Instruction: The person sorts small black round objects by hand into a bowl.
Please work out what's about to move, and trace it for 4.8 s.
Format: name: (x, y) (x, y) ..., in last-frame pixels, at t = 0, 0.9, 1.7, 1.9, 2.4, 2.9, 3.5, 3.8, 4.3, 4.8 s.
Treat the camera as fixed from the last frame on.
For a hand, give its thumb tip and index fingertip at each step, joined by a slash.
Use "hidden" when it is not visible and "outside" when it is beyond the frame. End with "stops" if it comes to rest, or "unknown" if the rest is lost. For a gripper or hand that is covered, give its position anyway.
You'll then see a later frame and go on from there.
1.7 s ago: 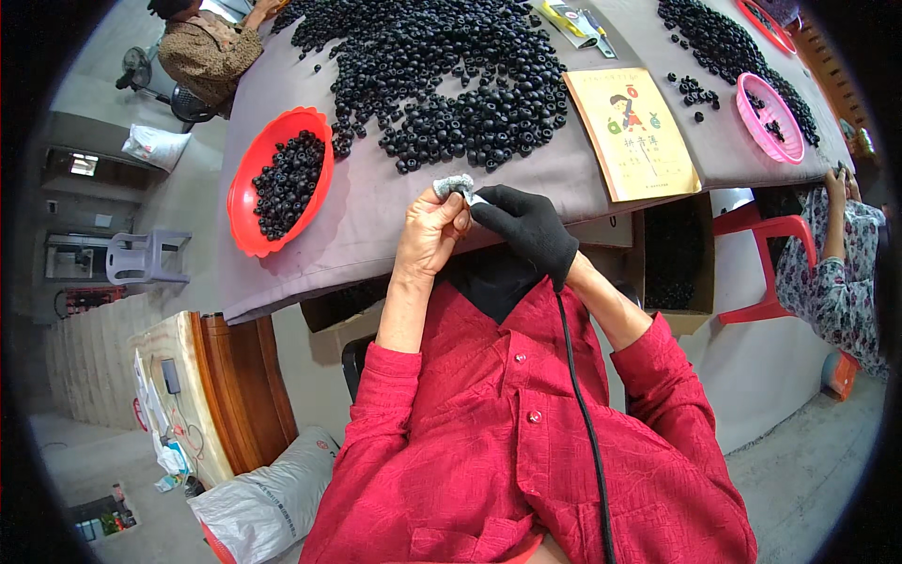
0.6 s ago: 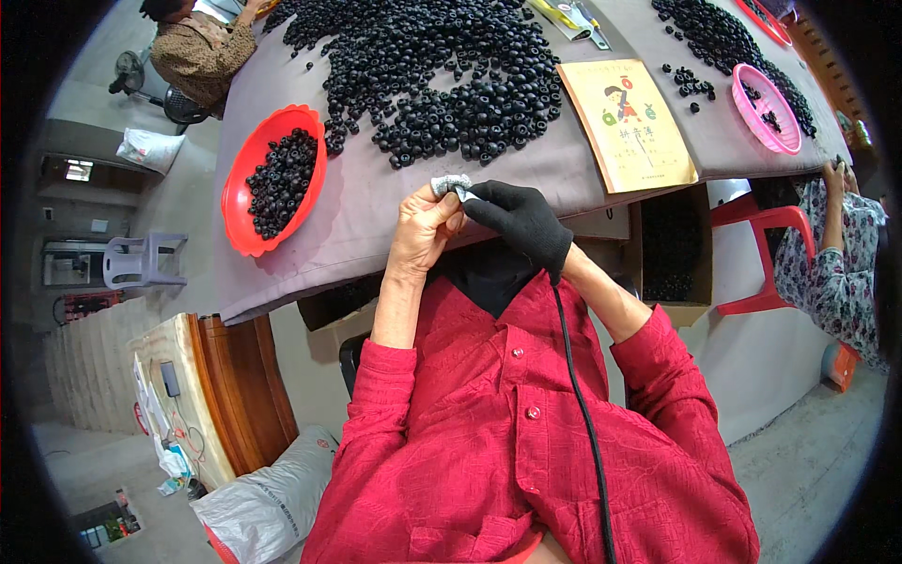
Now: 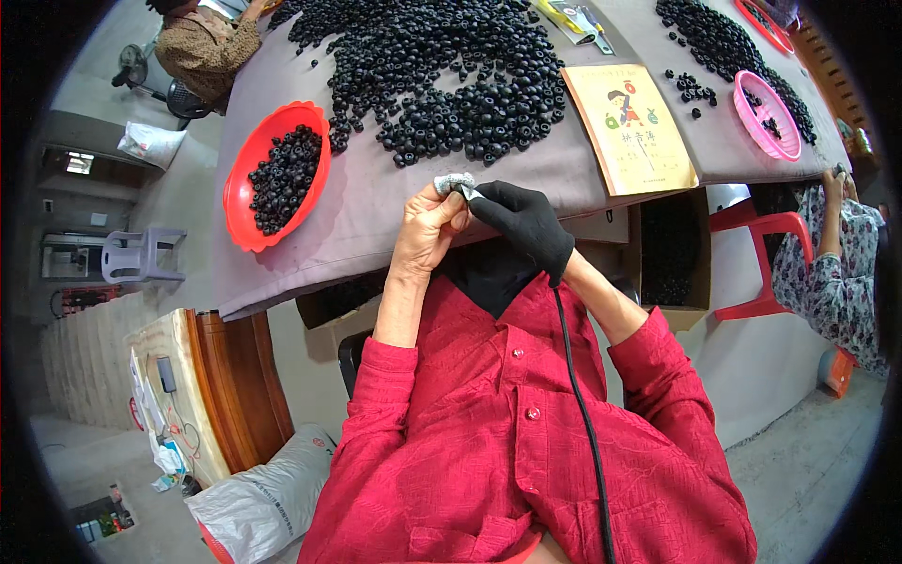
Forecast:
small blade with white wrapping: (472, 193) (469, 196) (476, 197) (478, 196) (483, 184) (494, 168) (497, 164) (489, 176) (488, 176) (479, 191)
small black bead: hidden hidden hidden hidden hidden (487, 158) (484, 171) (474, 175) (459, 176) (458, 177)
left hand: (460, 192)/(467, 184) (457, 193)/(465, 185) (449, 194)/(457, 189) (376, 191)/(377, 182) (405, 169)/(405, 160) (487, 159)/(483, 149) (480, 176)/(484, 172) (478, 182)/(478, 171) (456, 179)/(460, 169) (456, 183)/(460, 172)
right hand: (478, 206)/(471, 198) (475, 208)/(469, 198) (479, 206)/(475, 202) (482, 204)/(477, 199) (484, 193)/(479, 190) (499, 176)/(488, 177) (500, 173)/(490, 172) (493, 185)/(485, 178) (490, 186)/(483, 177) (484, 201)/(479, 186)

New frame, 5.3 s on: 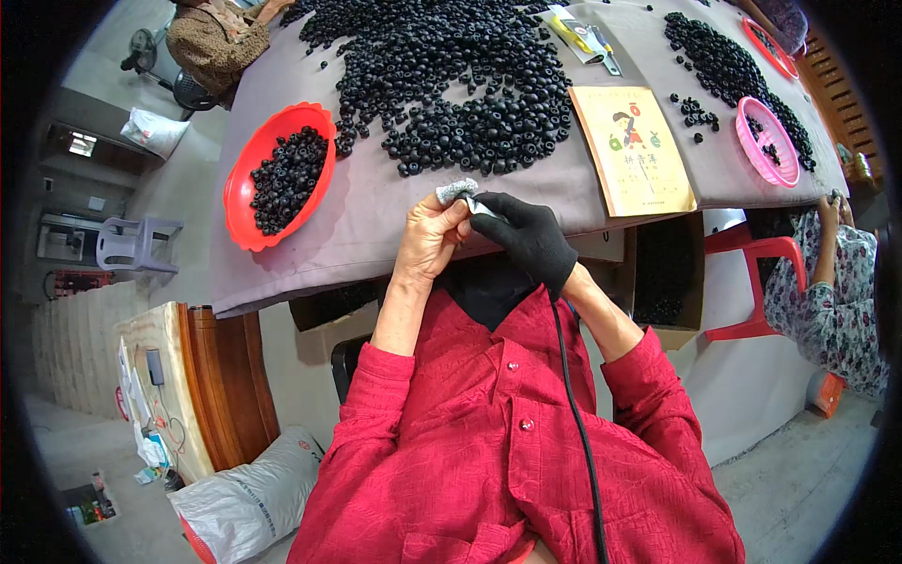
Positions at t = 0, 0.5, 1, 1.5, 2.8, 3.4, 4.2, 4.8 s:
left hand: (462, 200)/(467, 189) (462, 203)/(468, 191) (463, 205)/(471, 196) (463, 207)/(472, 196) (461, 203)/(467, 190) (460, 203)/(468, 188) (462, 203)/(473, 191) (312, 171)/(309, 160)

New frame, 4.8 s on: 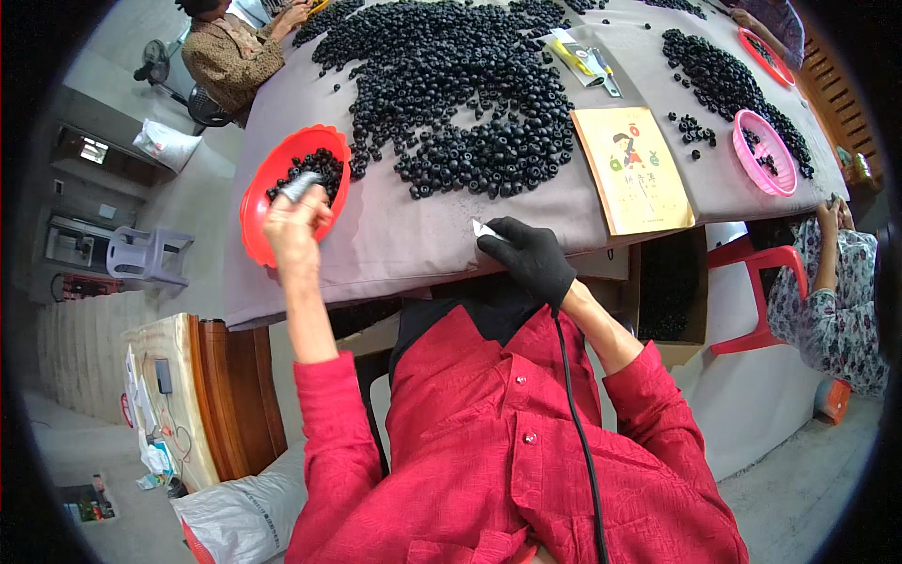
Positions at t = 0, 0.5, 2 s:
small blade with white wrapping: (482, 230) (479, 231) (500, 207)
left hand: (327, 193)/(324, 182) (448, 202)/(443, 184) (485, 227)/(492, 220)
right hand: (487, 244)/(490, 229) (485, 244)/(486, 228) (497, 220)/(499, 207)

